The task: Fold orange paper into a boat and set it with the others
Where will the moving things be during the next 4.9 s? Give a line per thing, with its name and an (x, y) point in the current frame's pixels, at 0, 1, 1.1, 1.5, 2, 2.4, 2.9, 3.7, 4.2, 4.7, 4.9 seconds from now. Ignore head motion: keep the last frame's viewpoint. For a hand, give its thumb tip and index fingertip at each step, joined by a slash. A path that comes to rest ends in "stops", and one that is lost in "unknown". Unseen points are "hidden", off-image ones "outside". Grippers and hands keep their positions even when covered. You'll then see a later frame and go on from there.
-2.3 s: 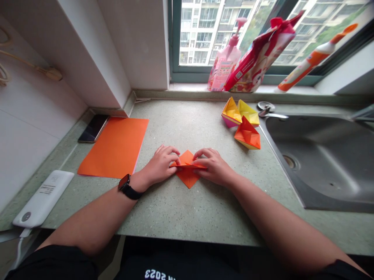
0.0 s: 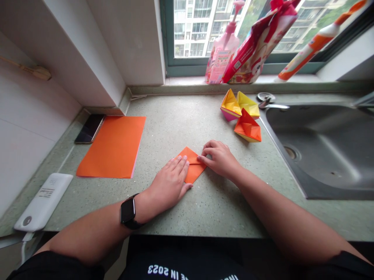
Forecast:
left hand: (192, 185)/(190, 164) (198, 195)/(199, 173) (202, 202)/(208, 186) (172, 158)/(169, 157) (172, 165)/(171, 158) (175, 165)/(185, 166) (167, 166)/(183, 174) (182, 170)/(187, 168) (181, 167)/(188, 166) (180, 168)/(192, 168) (182, 168)/(192, 168)
right hand: (197, 157)/(201, 160) (198, 157)/(201, 160) (198, 157)/(201, 160) (198, 157)/(201, 161) (199, 159)/(201, 161) (200, 154)/(203, 158) (201, 151)/(203, 155) (200, 151)/(203, 155) (200, 151)/(203, 156) (201, 151)/(203, 155) (204, 150)/(203, 152)

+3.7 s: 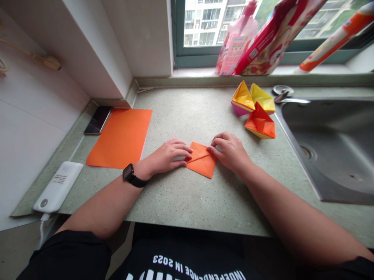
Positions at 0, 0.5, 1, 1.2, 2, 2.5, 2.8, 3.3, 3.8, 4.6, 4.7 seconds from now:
left hand: (188, 164)/(193, 162) (187, 161)/(194, 160) (186, 162)/(199, 162) (188, 162)/(198, 163) (191, 165)/(201, 160) (192, 165)/(201, 161) (192, 164)/(201, 161) (192, 164)/(202, 162) (192, 164)/(196, 162) (184, 155)/(190, 158) (184, 155)/(190, 158)
right hand: (208, 146)/(210, 151) (208, 146)/(210, 151) (208, 146)/(210, 150) (211, 145)/(210, 147) (208, 163)/(207, 158) (203, 170)/(198, 157) (208, 165)/(202, 156) (213, 160)/(208, 152) (219, 148)/(215, 149) (212, 157)/(214, 159) (212, 157)/(214, 159)

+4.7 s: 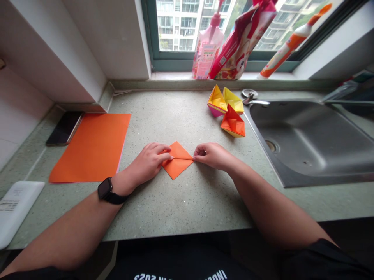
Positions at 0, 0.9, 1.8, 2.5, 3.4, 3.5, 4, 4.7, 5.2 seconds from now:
left hand: (165, 159)/(172, 162) (166, 159)/(172, 161) (177, 168)/(182, 159) (192, 179)/(194, 159) (180, 167)/(181, 163) (178, 167)/(179, 162) (172, 168)/(177, 160) (169, 163)/(173, 160) (158, 160)/(162, 159)
right hand: (193, 159)/(196, 161) (193, 160)/(196, 161) (194, 160)/(197, 160) (191, 154)/(194, 157) (189, 156)/(194, 157) (189, 156)/(194, 157) (188, 157)/(195, 157) (179, 156)/(187, 155) (187, 157)/(194, 158)

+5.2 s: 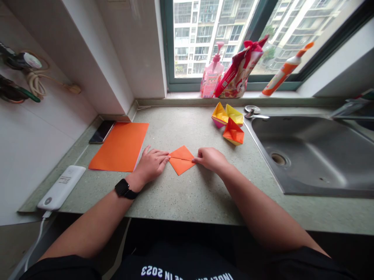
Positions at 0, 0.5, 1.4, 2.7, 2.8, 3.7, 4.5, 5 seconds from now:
folded orange paper: (182, 159) (181, 159) (185, 164) (179, 154) (178, 154) (184, 156) (185, 151) (185, 152)
left hand: (168, 159)/(171, 159) (167, 153)/(167, 153) (179, 159)/(177, 157) (186, 169)/(186, 161) (187, 167)/(188, 159) (179, 166)/(182, 153) (182, 159)/(184, 161) (177, 159)/(179, 161)
right hand: (193, 160)/(199, 162) (195, 161)/(201, 162) (191, 159)/(191, 158) (187, 167)/(183, 158) (186, 168)/(183, 159) (188, 169)/(183, 153) (189, 162)/(185, 158) (194, 158)/(190, 159)

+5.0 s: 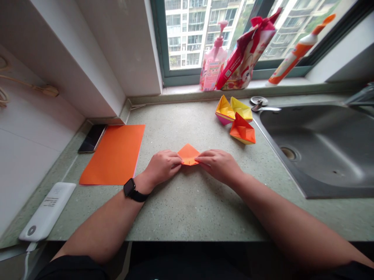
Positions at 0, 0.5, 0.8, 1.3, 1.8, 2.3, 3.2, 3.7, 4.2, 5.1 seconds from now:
left hand: (180, 165)/(183, 167) (180, 166)/(181, 169) (180, 163)/(180, 165) (180, 161)/(180, 158) (194, 183)/(201, 166) (196, 190)/(199, 165) (196, 188)/(200, 162) (196, 188)/(199, 162) (197, 187)/(199, 163) (191, 167)/(195, 162)
right hand: (199, 162)/(194, 163) (201, 164)/(196, 167) (203, 162)/(199, 165) (199, 160)/(199, 163) (198, 159)/(199, 159) (200, 156)/(202, 157) (203, 160)/(203, 161) stops

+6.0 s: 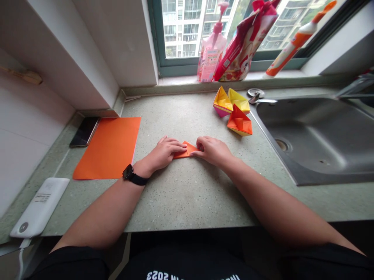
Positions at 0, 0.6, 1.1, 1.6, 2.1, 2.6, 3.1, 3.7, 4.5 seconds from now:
folded orange paper: (187, 150) (184, 151) (180, 151) (179, 150) (177, 149) (183, 151) (185, 149) (187, 146) (185, 148)
left hand: (178, 151)/(188, 153) (173, 152)/(188, 152) (173, 151)/(185, 153) (164, 144)/(171, 144) (164, 149)/(165, 151) (172, 156)/(169, 157) (176, 153)/(177, 154) (183, 168)/(189, 154) (174, 156)/(175, 154)
right hand: (190, 153)/(199, 151) (186, 154)/(191, 149) (178, 156)/(187, 153) (169, 155)/(186, 152) (166, 152)/(184, 150) (188, 148)/(189, 153) (194, 156)/(190, 155) (193, 158)/(191, 158) (199, 154)/(196, 155)

